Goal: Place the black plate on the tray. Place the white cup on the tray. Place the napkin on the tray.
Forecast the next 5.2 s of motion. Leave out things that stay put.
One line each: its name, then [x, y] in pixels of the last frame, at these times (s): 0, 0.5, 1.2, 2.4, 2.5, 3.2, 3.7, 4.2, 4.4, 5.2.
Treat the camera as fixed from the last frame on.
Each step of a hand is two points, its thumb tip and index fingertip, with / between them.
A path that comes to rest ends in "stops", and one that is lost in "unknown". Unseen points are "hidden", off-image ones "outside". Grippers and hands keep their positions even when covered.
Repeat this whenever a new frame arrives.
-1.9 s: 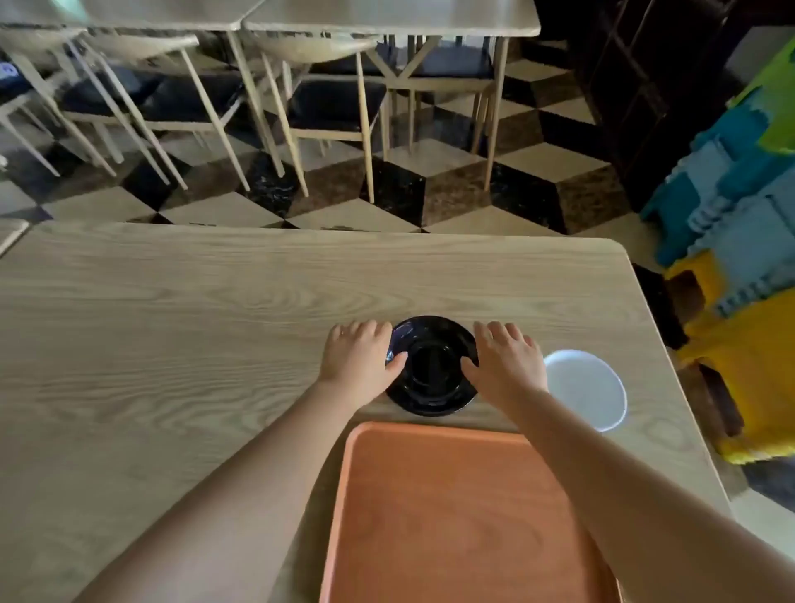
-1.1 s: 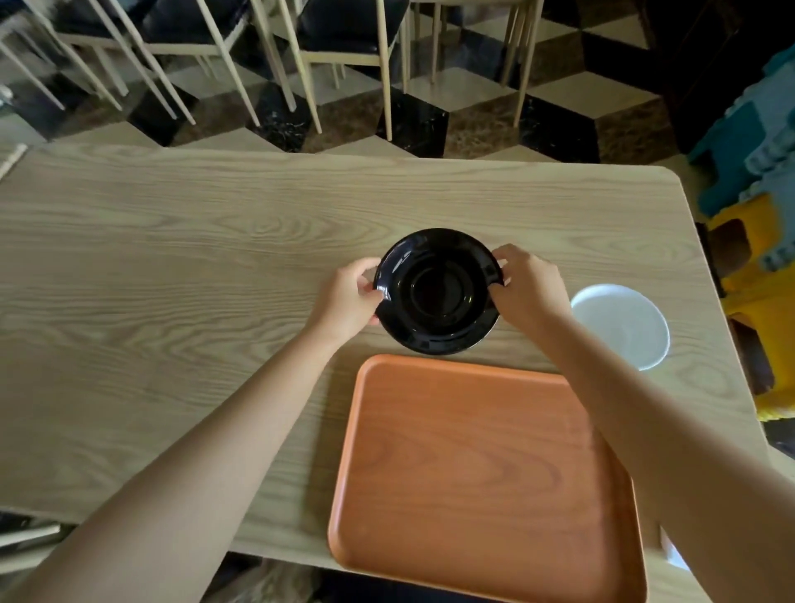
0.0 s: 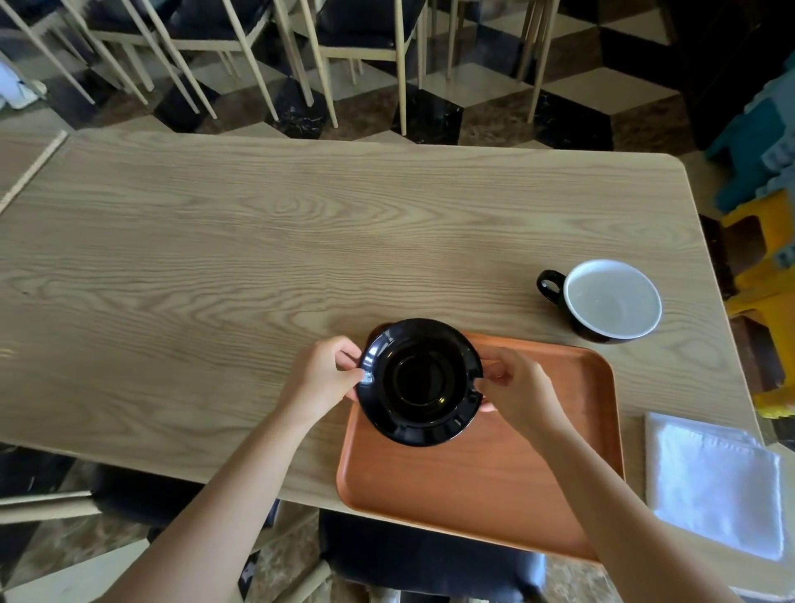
white cup with black outside and handle: [611, 301] [611, 301] [605, 301] [570, 369] [570, 368] [576, 369] stops
folded white napkin: [714, 484] [714, 484] [714, 484] [714, 484] [714, 484] [714, 484] [719, 495] [717, 512] [645, 507] [553, 486]
left hand: [358, 373]/[362, 360] [377, 342]/[378, 337] [569, 325]/[566, 285] [536, 409]/[531, 360] [536, 409]/[529, 359] [736, 546]/[679, 459] [679, 494]/[707, 516] [678, 498]/[701, 485] [598, 494]/[615, 479] [510, 525]/[520, 489]
right hand: [482, 384]/[469, 361] [502, 369]/[500, 355] [622, 342]/[642, 284] [601, 420]/[603, 351] [601, 421]/[603, 352] [727, 530]/[744, 485] [740, 536]/[749, 498] [747, 514]/[742, 481] [697, 518]/[696, 480] [599, 533]/[595, 486]

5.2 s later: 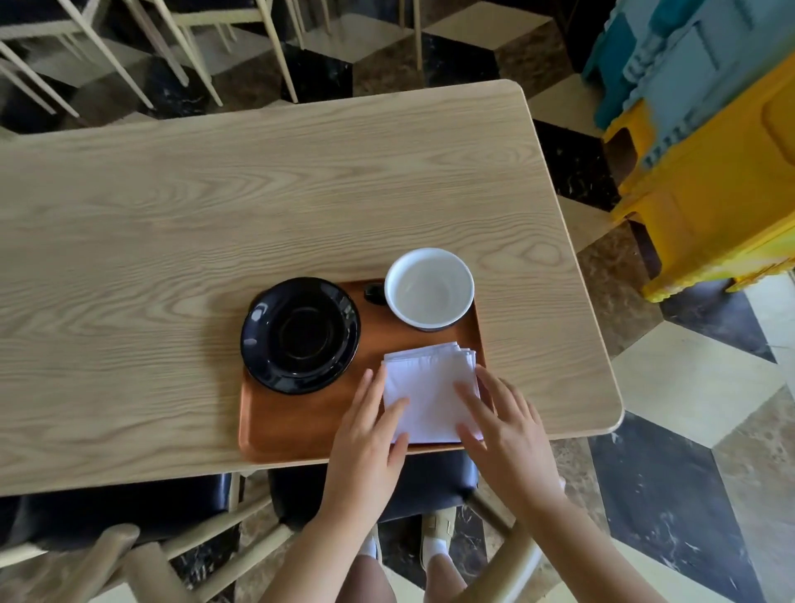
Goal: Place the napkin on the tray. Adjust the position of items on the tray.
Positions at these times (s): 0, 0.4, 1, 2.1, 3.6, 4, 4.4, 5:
black plate: [301, 336] [301, 336] [302, 335] [304, 367] stops
white cup with black outside and handle: [429, 288] [429, 288] [429, 288] [429, 288] [409, 307] stops
folded white napkin: [431, 394] [432, 395] [432, 395] [432, 395] [432, 395] [432, 395] [434, 393] [415, 396]
left hand: [402, 436]/[406, 405] [406, 443]/[405, 400] [285, 424]/[286, 384] [271, 460]/[282, 417] [370, 308]/[366, 286] [348, 337]/[335, 306] [418, 423]/[422, 386] [402, 435]/[399, 390]
right hand: [468, 420]/[465, 385] [467, 415]/[466, 381] [343, 390]/[340, 362] [340, 431]/[343, 403] [453, 312]/[440, 278] [466, 360]/[468, 329] [453, 410]/[456, 377] [435, 422]/[438, 381]

